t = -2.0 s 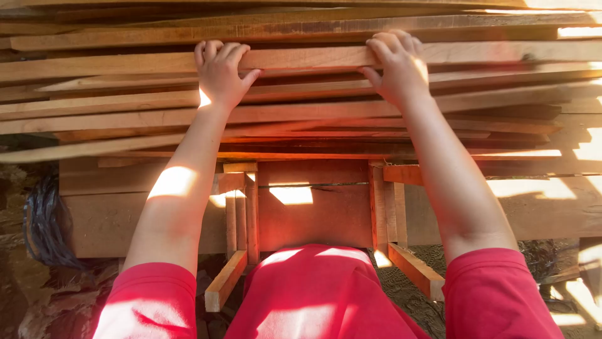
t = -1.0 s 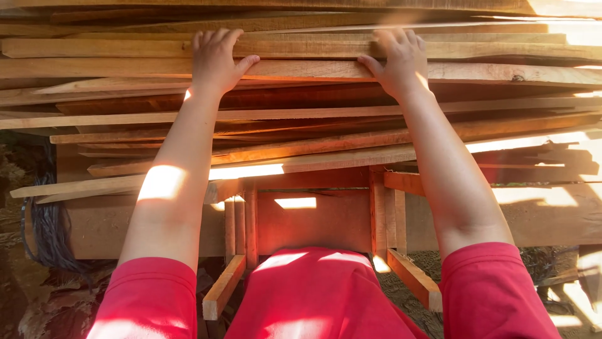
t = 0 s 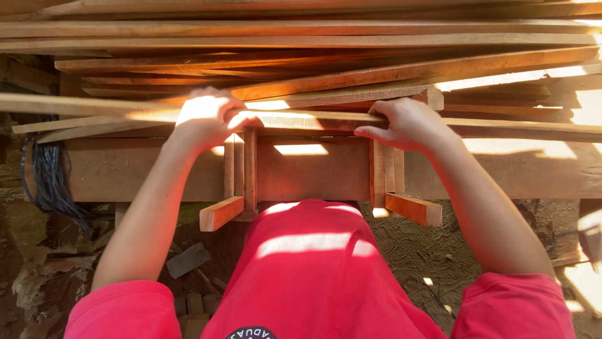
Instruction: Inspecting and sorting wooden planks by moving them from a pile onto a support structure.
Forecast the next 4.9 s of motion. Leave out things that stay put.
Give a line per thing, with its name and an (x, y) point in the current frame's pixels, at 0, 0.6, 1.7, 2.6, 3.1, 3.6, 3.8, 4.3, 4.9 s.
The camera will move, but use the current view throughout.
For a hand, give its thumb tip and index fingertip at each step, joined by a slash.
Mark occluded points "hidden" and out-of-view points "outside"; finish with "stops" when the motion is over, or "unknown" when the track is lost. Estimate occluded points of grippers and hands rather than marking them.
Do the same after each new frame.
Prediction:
light tan wooden plank: (310, 121) (311, 124) (304, 137) (305, 181) (303, 199) (306, 199) stops
left hand: (246, 120)/(240, 114) (278, 137)/(279, 116) (287, 134)/(282, 128) (291, 191)/(286, 179) (288, 214)/(284, 200) (287, 214)/(282, 199) (288, 216)/(285, 203) stops
right hand: (361, 135)/(373, 121) (341, 135)/(342, 115) (320, 130)/(328, 124) (322, 192)/(329, 182) (323, 215)/(329, 201) (328, 213)/(336, 201) stops

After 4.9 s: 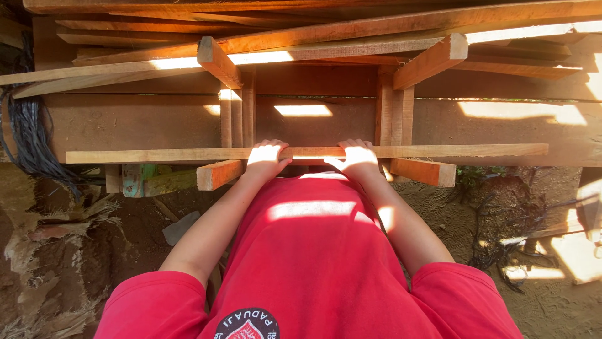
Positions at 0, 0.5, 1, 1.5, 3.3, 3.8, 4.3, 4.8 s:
dark brown wooden plank: hidden hidden hidden hidden outside outside outside (317, 36)
left hand: (290, 161)/(287, 146) (292, 157)/(287, 146) (297, 113)/(289, 107) outside unknown
right hand: (330, 160)/(338, 145) (328, 158)/(339, 146) (330, 112)/(340, 102) outside outside outside (360, 0)/outside (352, 48)/(353, 22)

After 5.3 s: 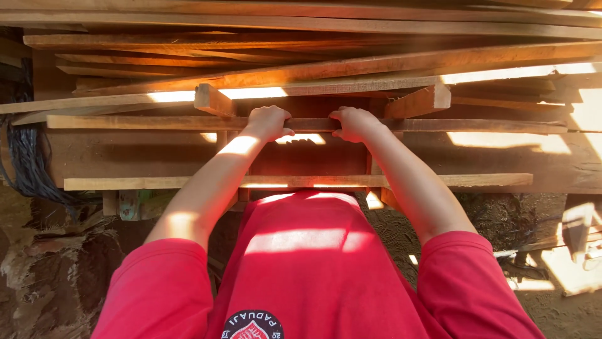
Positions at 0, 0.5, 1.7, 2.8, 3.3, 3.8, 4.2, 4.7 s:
dark brown wooden plank: (309, 124) (304, 128) (309, 181) (312, 171) (314, 185) (316, 184) (314, 184) (315, 176)
left hand: (292, 133)/(286, 124) (287, 134)/(282, 118) (296, 211)/(282, 180) (292, 207)/(282, 168) (294, 209)/(282, 182) (294, 209)/(285, 183) (294, 208)/(285, 183) (295, 211)/(284, 176)
right hand: (335, 133)/(332, 116) (326, 134)/(326, 117) (322, 192)/(326, 187) (313, 189)/(324, 177) (312, 199)/(322, 192) (316, 209)/(325, 195) (314, 207)/(325, 195) (313, 196)/(324, 185)

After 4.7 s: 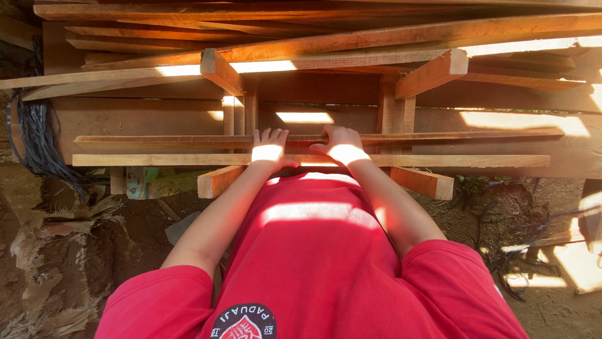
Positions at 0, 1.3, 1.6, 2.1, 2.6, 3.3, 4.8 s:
long pale wooden plank: (309, 62) (309, 62) (309, 62) (309, 62) (304, 42) (321, 49) (324, 100)
left hand: (297, 167)/(287, 133) (297, 165)/(292, 137) (297, 163)/(294, 138) (278, 67)/(270, 45) (255, 30)/(254, 29) (281, 43)/(276, 19) (318, 134)/(304, 93)
right hand: (315, 149)/(326, 140) (318, 158)/(329, 149) (315, 148)/(328, 143) (324, 57)/(331, 42) (341, 29)/(348, 17) (333, 40)/(368, 46) (313, 93)/(317, 83)

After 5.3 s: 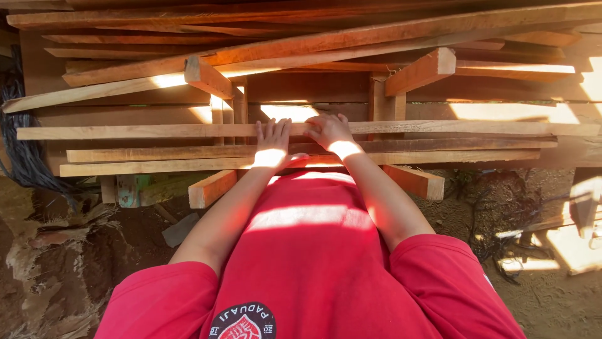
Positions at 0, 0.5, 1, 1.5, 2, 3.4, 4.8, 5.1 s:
long pale wooden plank: (316, 129) (315, 138) (311, 139) (298, 152) (300, 155) (299, 142) (297, 126) (297, 126)
left hand: (298, 159)/(290, 121) (298, 165)/(289, 131) (295, 167)/(290, 132) (294, 165)/(291, 148) (296, 164)/(289, 148) (291, 162)/(287, 138) (294, 178)/(284, 146) (292, 180)/(283, 149)
right hand: (306, 133)/(307, 122) (306, 143)/(313, 135) (308, 148)/(322, 137) (311, 166)/(316, 149) (313, 162)/(316, 148) (312, 156)/(315, 134) (317, 170)/(325, 148) (312, 164)/(325, 154)

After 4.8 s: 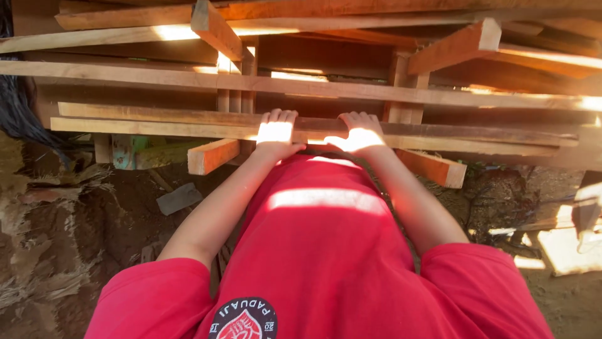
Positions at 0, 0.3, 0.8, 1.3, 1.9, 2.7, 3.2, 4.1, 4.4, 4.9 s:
long pale wooden plank: (309, 89) (309, 89) (309, 89) (316, 79) (313, 108) (309, 139) (308, 139) (315, 133) (314, 130) (318, 112)
left hand: (303, 147)/(296, 112) (300, 149)/(295, 115) (298, 149)/(295, 116) (306, 95)/(293, 68) (295, 116)/(284, 99) (283, 145)/(283, 130) (281, 148)/(283, 130) (291, 143)/(291, 123) (299, 137)/(289, 123) (282, 17)/outside
right hand: (330, 139)/(340, 117) (324, 132)/(338, 124) (329, 135)/(336, 125) (336, 84)/(345, 72) (331, 113)/(338, 105) (329, 150)/(334, 133) (330, 148)/(330, 134) (317, 115)/(331, 115) (314, 116)/(332, 117) (328, 14)/outside

